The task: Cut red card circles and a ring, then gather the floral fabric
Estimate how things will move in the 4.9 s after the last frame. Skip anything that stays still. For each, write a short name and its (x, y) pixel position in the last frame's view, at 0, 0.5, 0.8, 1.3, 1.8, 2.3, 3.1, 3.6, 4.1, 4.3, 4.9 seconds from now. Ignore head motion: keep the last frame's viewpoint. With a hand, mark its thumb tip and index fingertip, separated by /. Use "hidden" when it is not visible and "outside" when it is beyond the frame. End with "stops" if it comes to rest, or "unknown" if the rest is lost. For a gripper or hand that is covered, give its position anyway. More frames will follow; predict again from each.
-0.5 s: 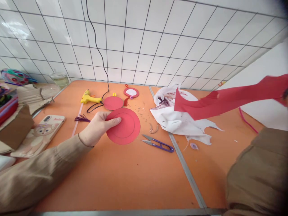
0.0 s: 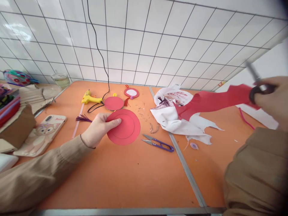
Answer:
red card circle with a drawn inner ring: (123, 127) (127, 139) (122, 140) (121, 142) (122, 138) (119, 132) (116, 133) (116, 134) stops
black-handled scissors: hidden (196, 88) (137, 118) (136, 123) (139, 123) (138, 122) (139, 134) (138, 136) stops
left hand: (123, 120)/(125, 121) (126, 129)/(127, 132) (125, 132)/(126, 133) (123, 132)/(125, 132) (123, 135)/(125, 131) (120, 130)/(121, 127) (117, 130)/(118, 129) stops

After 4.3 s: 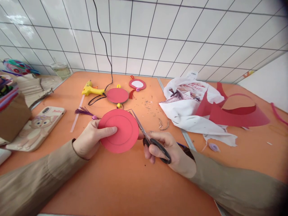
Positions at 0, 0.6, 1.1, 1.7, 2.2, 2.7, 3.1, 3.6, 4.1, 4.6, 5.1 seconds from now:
red card circle with a drawn inner ring: (118, 131) (118, 131) (117, 131) (117, 131) (124, 140) (126, 138) (129, 135) (129, 134) (120, 129) stops
black-handled scissors: (144, 132) (143, 132) (143, 133) (143, 131) (147, 131) (148, 127) (153, 120) (151, 125) (148, 129) (146, 131) (145, 132)
left hand: (119, 128)/(121, 125) (119, 127)/(120, 125) (119, 127)/(121, 124) (118, 128)/(120, 125) (124, 137)/(128, 132) (124, 136)/(128, 132) (128, 139)/(128, 142) (124, 130)/(127, 130) (121, 129)/(121, 127) (120, 129)/(123, 125) (121, 130)/(123, 125)
right hand: (148, 147)/(137, 144) (147, 148)/(137, 145) (147, 147)/(137, 144) (147, 144)/(139, 142) (139, 146)/(143, 145) (142, 142)/(141, 139) (143, 134)/(146, 128) (139, 140)/(141, 133) (151, 140)/(142, 146) (151, 146)/(150, 153) (148, 147)/(143, 149)

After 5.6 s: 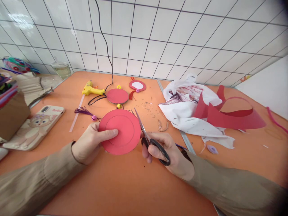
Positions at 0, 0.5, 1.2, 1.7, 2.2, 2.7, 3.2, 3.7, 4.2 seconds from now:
red card circle with a drawn inner ring: (120, 132) (120, 132) (120, 132) (119, 132) (118, 130) (117, 129) stops
left hand: (121, 131)/(124, 127) (121, 131)/(121, 133) (121, 131)/(121, 132) (121, 131)/(121, 132) (119, 128)/(121, 127) (118, 126)/(118, 127) (118, 126)/(117, 127) stops
right hand: (148, 147)/(138, 146) (147, 148)/(145, 151) (147, 147)/(142, 150) (148, 147)/(139, 145) (147, 147)/(138, 145) (147, 146)/(142, 151) (146, 148)/(138, 144) (147, 147)/(137, 144) (148, 142)/(139, 141)

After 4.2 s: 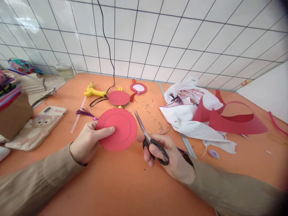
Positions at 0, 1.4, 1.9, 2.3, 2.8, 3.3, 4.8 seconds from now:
red card circle with a drawn inner ring: (117, 130) (124, 132) (125, 132) (123, 132) (122, 131) (118, 133) (123, 130)
left hand: (118, 127)/(117, 128) (127, 135)/(128, 130) (124, 134)/(126, 128) (123, 133)/(125, 129) (121, 132)/(122, 129) (117, 132)/(118, 128) (121, 132)/(123, 126)
right hand: (149, 145)/(140, 144) (133, 149)/(134, 135) (136, 145)/(137, 138) (138, 142)/(138, 136) (145, 141)/(142, 147) (150, 147)/(139, 146) (133, 144)/(134, 134)

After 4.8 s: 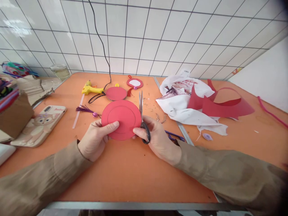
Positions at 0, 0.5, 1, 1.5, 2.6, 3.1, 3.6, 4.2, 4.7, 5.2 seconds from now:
red card circle with a drawn inner ring: (122, 120) (119, 127) (122, 129) (123, 128) (121, 127) (123, 127) (123, 125) (120, 117) (124, 120) (124, 123)
black-handled scissors: (142, 116) (142, 115) (149, 108) (147, 112) (143, 117) (148, 110) (144, 114) stops
left hand: (120, 122)/(121, 117) (119, 122)/(120, 121) (123, 128)/(125, 123) (122, 128)/(124, 121) (119, 122)/(120, 121) (123, 127)/(125, 123) (122, 124)/(124, 122) (116, 118)/(118, 117) (97, 104)/(119, 119) (124, 127)/(124, 126)
right hand: (132, 131)/(132, 124) (132, 133)/(132, 121) (139, 122)/(138, 110) (136, 127)/(134, 115) (134, 133)/(132, 124) (138, 125)/(137, 112) (135, 129)/(133, 117) (136, 127)/(134, 115) (136, 128)/(137, 119) (135, 128)/(137, 123)

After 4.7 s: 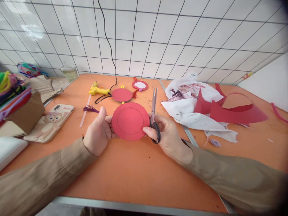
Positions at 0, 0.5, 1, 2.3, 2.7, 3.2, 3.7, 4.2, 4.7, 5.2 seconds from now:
red card circle with a drawn inner ring: (130, 121) (130, 124) (129, 124) (128, 123) (122, 119) (122, 119) (122, 119) (114, 111) (115, 112) (116, 109)
black-handled scissors: (153, 115) (151, 116) (148, 120) (149, 118) (150, 117) (148, 120) (147, 120) (148, 118) (144, 131) (144, 133)
left hand: (105, 105)/(126, 119) (130, 128)/(130, 127) (126, 123)/(126, 124) (128, 125)/(128, 124) (123, 120)/(122, 119) (123, 120)/(122, 120) (123, 119)/(123, 120) (116, 112)/(114, 113) (118, 113)/(115, 116) (121, 116)/(118, 117)
right hand: (142, 129)/(143, 121) (141, 130)/(143, 124) (140, 133)/(140, 131) (141, 131)/(140, 126) (148, 125)/(141, 120) (144, 130)/(138, 123) (144, 131)/(139, 124) (149, 129)/(140, 125) (159, 143)/(138, 144) (156, 145)/(137, 145)

